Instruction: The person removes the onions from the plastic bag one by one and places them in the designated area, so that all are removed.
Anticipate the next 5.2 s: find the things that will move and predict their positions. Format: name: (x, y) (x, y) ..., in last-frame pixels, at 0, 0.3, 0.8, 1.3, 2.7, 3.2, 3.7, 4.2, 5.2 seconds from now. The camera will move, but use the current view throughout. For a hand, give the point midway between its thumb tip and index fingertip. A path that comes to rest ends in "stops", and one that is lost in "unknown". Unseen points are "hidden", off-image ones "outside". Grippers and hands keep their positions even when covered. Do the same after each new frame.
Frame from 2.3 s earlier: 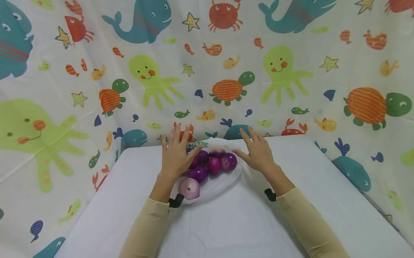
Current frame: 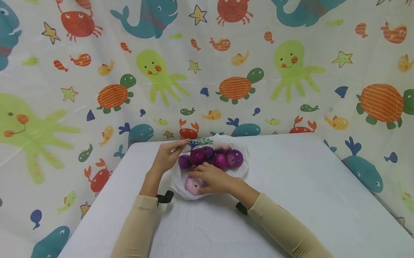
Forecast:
pale pink onion: (195, 185) (201, 190) (214, 163) (231, 149) (271, 140) (286, 140) (304, 140) (318, 145) (322, 148)
right hand: (188, 186) (193, 191) (207, 163) (223, 149) (265, 135) (282, 135) (303, 135) (317, 139) (321, 143)

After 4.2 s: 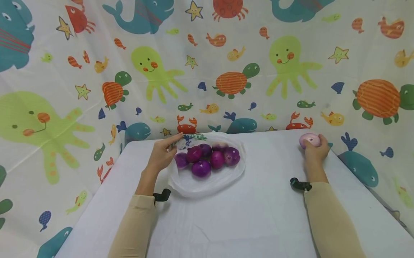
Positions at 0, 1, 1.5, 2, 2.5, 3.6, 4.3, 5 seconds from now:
right hand: (311, 136) (316, 140) (315, 130) (279, 121) (244, 128) (221, 157) (222, 160) (224, 160)

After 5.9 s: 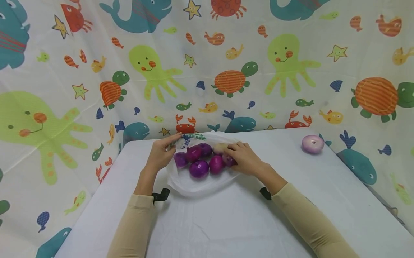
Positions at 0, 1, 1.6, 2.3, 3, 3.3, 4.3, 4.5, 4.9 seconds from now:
purple onion with pale patch: (230, 158) (231, 144) (238, 137) (250, 134) (262, 135) (267, 136) (285, 140) (288, 140) (291, 143)
right hand: (223, 161) (226, 145) (232, 138) (245, 133) (258, 133) (263, 134) (281, 138) (284, 139) (287, 142)

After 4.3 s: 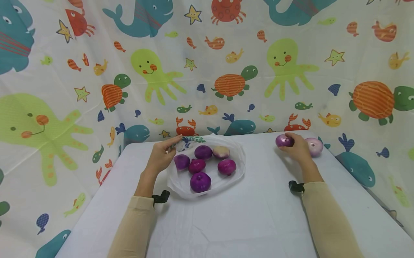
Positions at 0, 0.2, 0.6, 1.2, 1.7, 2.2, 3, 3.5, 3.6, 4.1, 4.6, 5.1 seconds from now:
purple onion with pale patch: (285, 142) (287, 143) (290, 145) (292, 146) stops
right hand: (281, 140) (283, 141) (286, 145) (289, 146) (291, 145) (293, 145) (288, 139) (266, 132) (262, 132) (252, 131) (241, 136) (233, 140)

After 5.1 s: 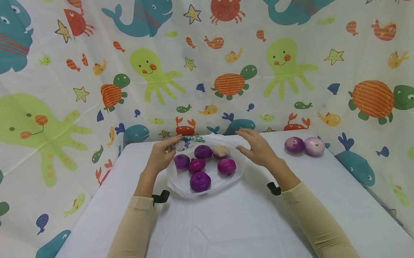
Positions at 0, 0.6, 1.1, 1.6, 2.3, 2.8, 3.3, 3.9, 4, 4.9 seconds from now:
magenta onion: (226, 166) (226, 166) (226, 166) (226, 167) (225, 169) (223, 165) (225, 155) (234, 144) (236, 143) (255, 137)
right hand: (233, 140) (223, 150) (219, 163) (219, 166) (218, 171) (216, 168) (218, 157) (227, 146) (230, 144) (247, 138)

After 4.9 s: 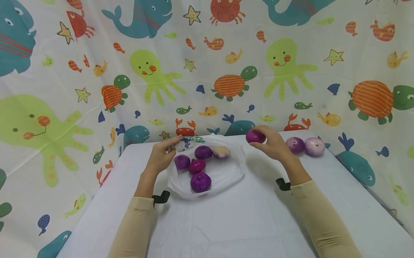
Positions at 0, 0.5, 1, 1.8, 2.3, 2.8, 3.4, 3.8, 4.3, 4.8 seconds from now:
magenta onion: (256, 137) (262, 139) (269, 142) (275, 146) stops
right hand: (248, 138) (255, 139) (262, 141) (269, 145) (269, 146) (270, 145) (263, 141) (257, 137) (244, 137) (232, 144)

